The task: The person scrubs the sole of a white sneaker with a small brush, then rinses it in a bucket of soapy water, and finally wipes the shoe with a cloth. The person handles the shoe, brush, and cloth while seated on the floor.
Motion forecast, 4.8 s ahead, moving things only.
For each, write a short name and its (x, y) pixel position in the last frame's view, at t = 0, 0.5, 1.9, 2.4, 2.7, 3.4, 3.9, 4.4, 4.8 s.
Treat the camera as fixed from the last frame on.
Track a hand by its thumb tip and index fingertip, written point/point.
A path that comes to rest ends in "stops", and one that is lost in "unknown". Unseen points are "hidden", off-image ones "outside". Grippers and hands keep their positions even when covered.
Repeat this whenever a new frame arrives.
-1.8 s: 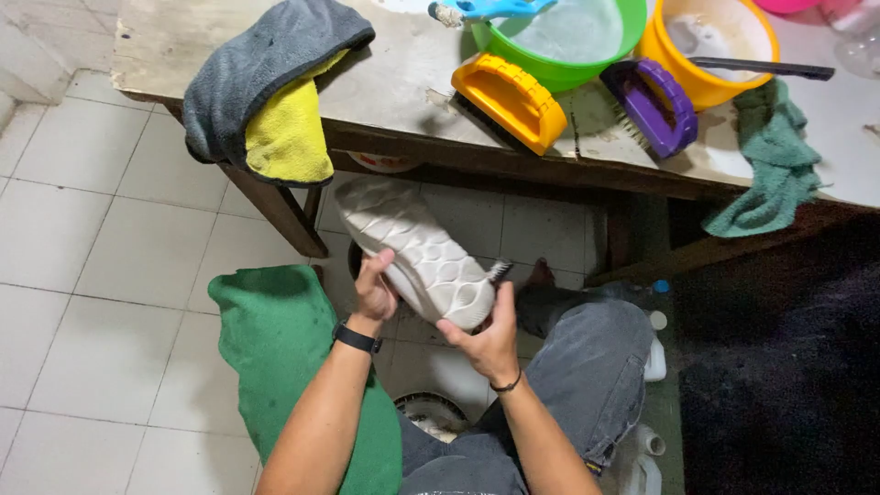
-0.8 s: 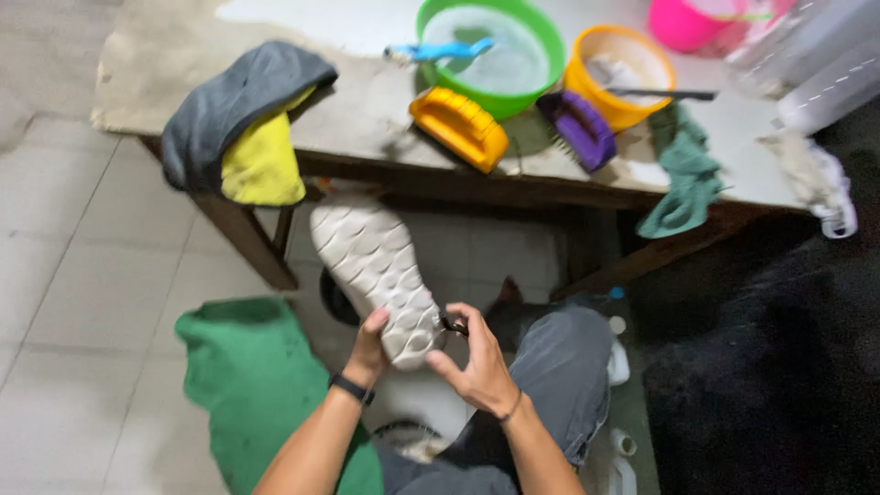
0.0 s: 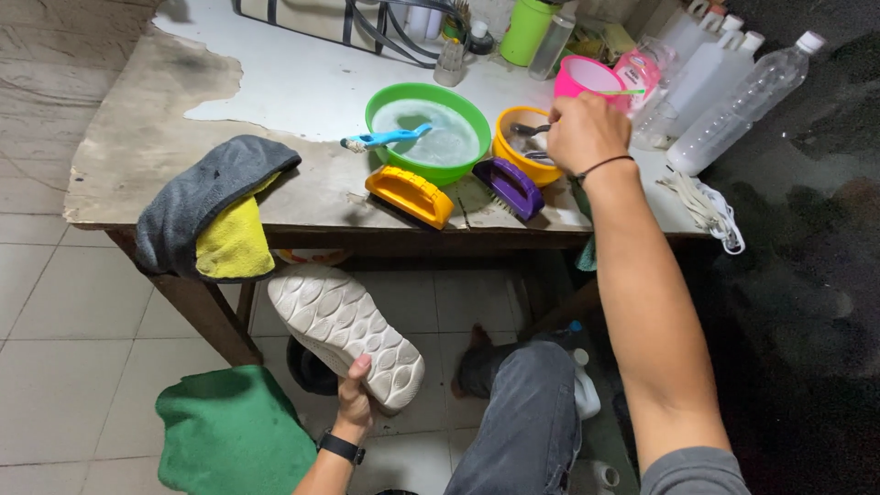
white sneaker: (346, 336) (334, 333) (338, 319) (346, 322) (346, 322) (365, 327) (365, 325) (356, 324) (324, 334)
small black brush: (550, 128) (569, 161) (402, 344) (400, 344) (407, 330) (403, 329) (406, 329) (409, 327) (405, 333)
left hand: (365, 358)/(354, 324) (351, 355)/(350, 332) (359, 328)/(344, 322) (364, 322)/(345, 339) (363, 324)/(342, 346) (378, 317)/(372, 344) (381, 307)/(374, 340) (371, 324)/(363, 332) (351, 343)/(335, 339)
right hand: (564, 123)/(553, 125) (579, 166)/(577, 160) (397, 331)/(399, 331) (392, 330)/(394, 328) (399, 325)/(405, 315) (397, 325)/(402, 320) (399, 321)/(408, 315) (402, 323)/(410, 311) (398, 323)/(400, 321)

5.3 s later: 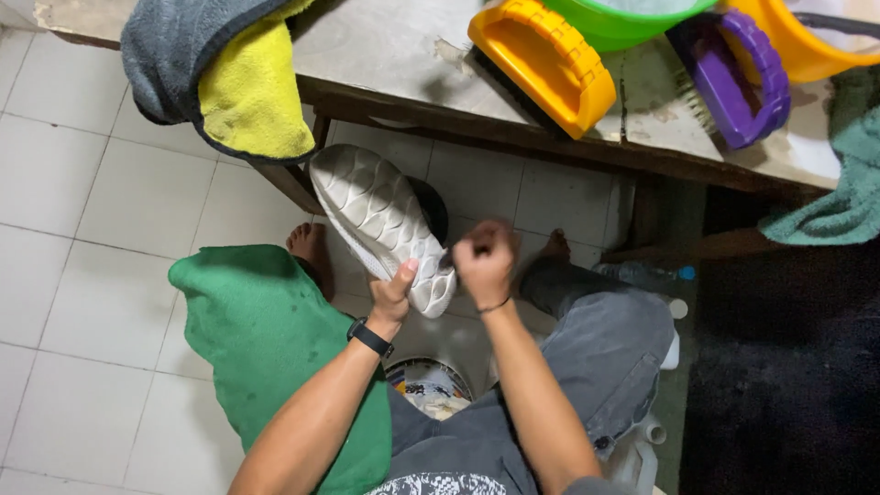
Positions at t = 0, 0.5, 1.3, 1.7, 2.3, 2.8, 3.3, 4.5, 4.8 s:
white sneaker: (382, 227) (370, 227) (360, 226) (371, 226) (393, 217) (390, 220) (372, 221) (380, 221) (390, 221)
small black brush: (474, 252) (481, 250) (459, 266) (474, 253) (479, 250) (480, 248) (474, 250) stops
left hand: (420, 264)/(404, 251) (410, 256)/(393, 243) (398, 252)/(366, 228) (406, 256)/(376, 230) (419, 243)/(399, 226) (414, 242)/(401, 235) (407, 253)/(377, 228) (403, 238)/(391, 236) (419, 229)/(396, 235)
right hand: (469, 239)/(474, 234) (473, 237)/(483, 230) (448, 248)/(455, 249) (467, 240)/(474, 233) (470, 237)/(477, 228) (472, 230)/(479, 226) (465, 234)/(474, 229) (458, 238)/(469, 228) (456, 241)/(467, 235)

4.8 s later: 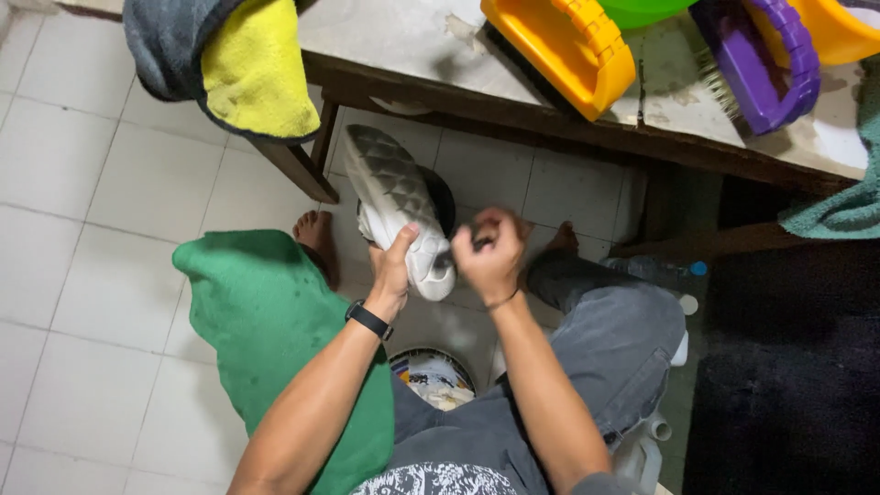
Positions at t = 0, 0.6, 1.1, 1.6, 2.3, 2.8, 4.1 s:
white sneaker: (396, 209) (405, 211) (398, 207) (420, 214) (428, 223) (422, 219) (373, 213)
small black brush: (477, 245) (460, 260) (459, 257) (463, 259) (463, 261) (469, 247) (473, 243)
left hand: (425, 218)/(402, 224) (435, 212)/(412, 228) (432, 211)/(402, 225) (443, 220)/(427, 231) (445, 223)/(431, 239) (442, 219)/(432, 232) (407, 242)/(392, 227)
right hand: (463, 231)/(474, 224) (446, 245)/(448, 240) (444, 242)/(445, 238) (445, 240)/(450, 239) (448, 242)/(457, 244) (460, 233)/(467, 233) (460, 228)/(469, 221)

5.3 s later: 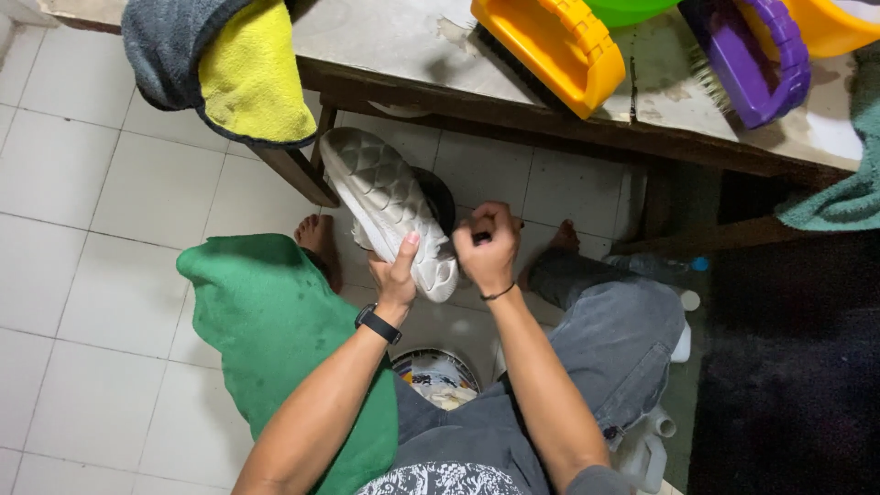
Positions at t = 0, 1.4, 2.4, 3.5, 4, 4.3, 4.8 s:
white sneaker: (389, 212) (369, 207) (379, 204) (379, 205) (409, 203) (416, 203) (399, 198)
small black brush: (478, 238) (474, 242) (479, 241) (513, 236) (878, 228) outside outside
left hand: (416, 232)/(391, 213) (396, 235)/(377, 219) (400, 225)/(382, 205) (390, 212)/(409, 215) (416, 231)/(429, 207) (424, 231)/(431, 200) (412, 235)/(412, 198)
right hand: (468, 221)/(474, 218) (466, 228)/(470, 222) (467, 225)/(475, 220) (504, 221)/(521, 209) (863, 225)/(864, 201) outside outside

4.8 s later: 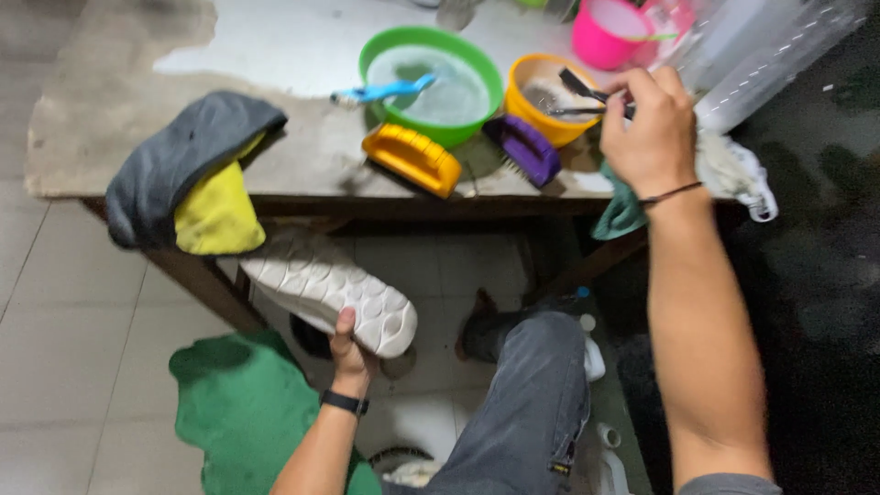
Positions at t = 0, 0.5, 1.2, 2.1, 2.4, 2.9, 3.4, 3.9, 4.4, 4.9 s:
white sneaker: (330, 287) (303, 307) (313, 303) (325, 292) (326, 290) (330, 287) (320, 291) (330, 291) (330, 292) (305, 301)
small black brush: (606, 98) (419, 314) (400, 326) (407, 307) (409, 302) (404, 311) (403, 315) (409, 310) stops
left hand: (347, 313)/(340, 287) (339, 322)/(318, 315) (345, 317)/(319, 310) (352, 314)/(322, 326) (351, 315)/(322, 332) (355, 311)/(321, 329) (349, 308)/(319, 319) (352, 311)/(320, 333) (352, 312)/(320, 332) (338, 313)/(311, 309)
right hand: (620, 100)/(607, 90) (416, 308)/(413, 293) (385, 319)/(389, 308) (398, 302)/(402, 289) (397, 295)/(403, 281) (392, 304)/(393, 294) (392, 303)/(393, 299) (398, 302)/(400, 293) (400, 293)/(402, 283) (396, 294)/(399, 287)

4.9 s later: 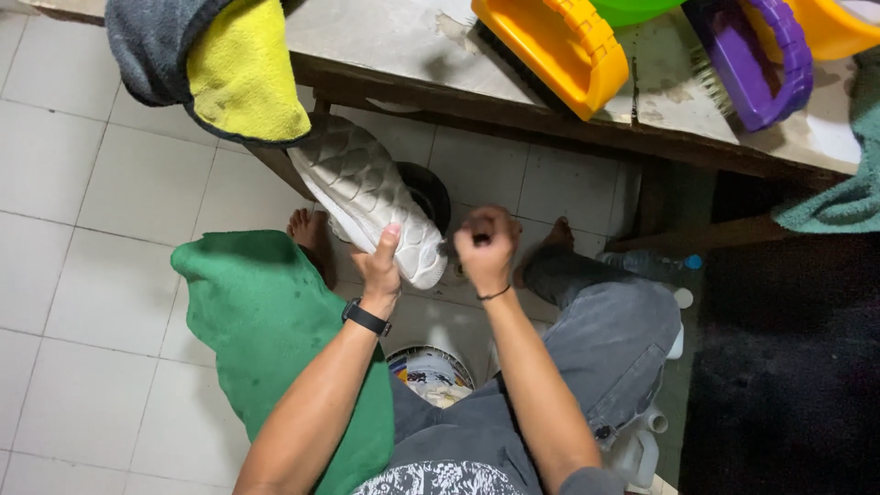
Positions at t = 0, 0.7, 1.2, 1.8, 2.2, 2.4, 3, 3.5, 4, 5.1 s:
white sneaker: (367, 199) (350, 198) (334, 200) (336, 199) (327, 196) (326, 198) (335, 197) (362, 192) (367, 198) (382, 195)
left hand: (399, 224)/(372, 209) (388, 228)/(361, 209) (378, 224)/(345, 210) (380, 215)/(345, 202) (370, 232)/(346, 223) (368, 220)/(345, 211) (370, 214)/(354, 205) (376, 212)/(367, 220) (388, 202)/(380, 218) (399, 212)/(369, 225)
right hand: (471, 222)/(475, 215) (463, 230)/(465, 226) (463, 233)/(467, 231) (455, 234)/(463, 231) (461, 233)/(473, 223) (458, 234)/(465, 231) (461, 233)/(468, 230) (469, 225)/(476, 224) (462, 229)/(469, 230) (455, 238)/(459, 237)

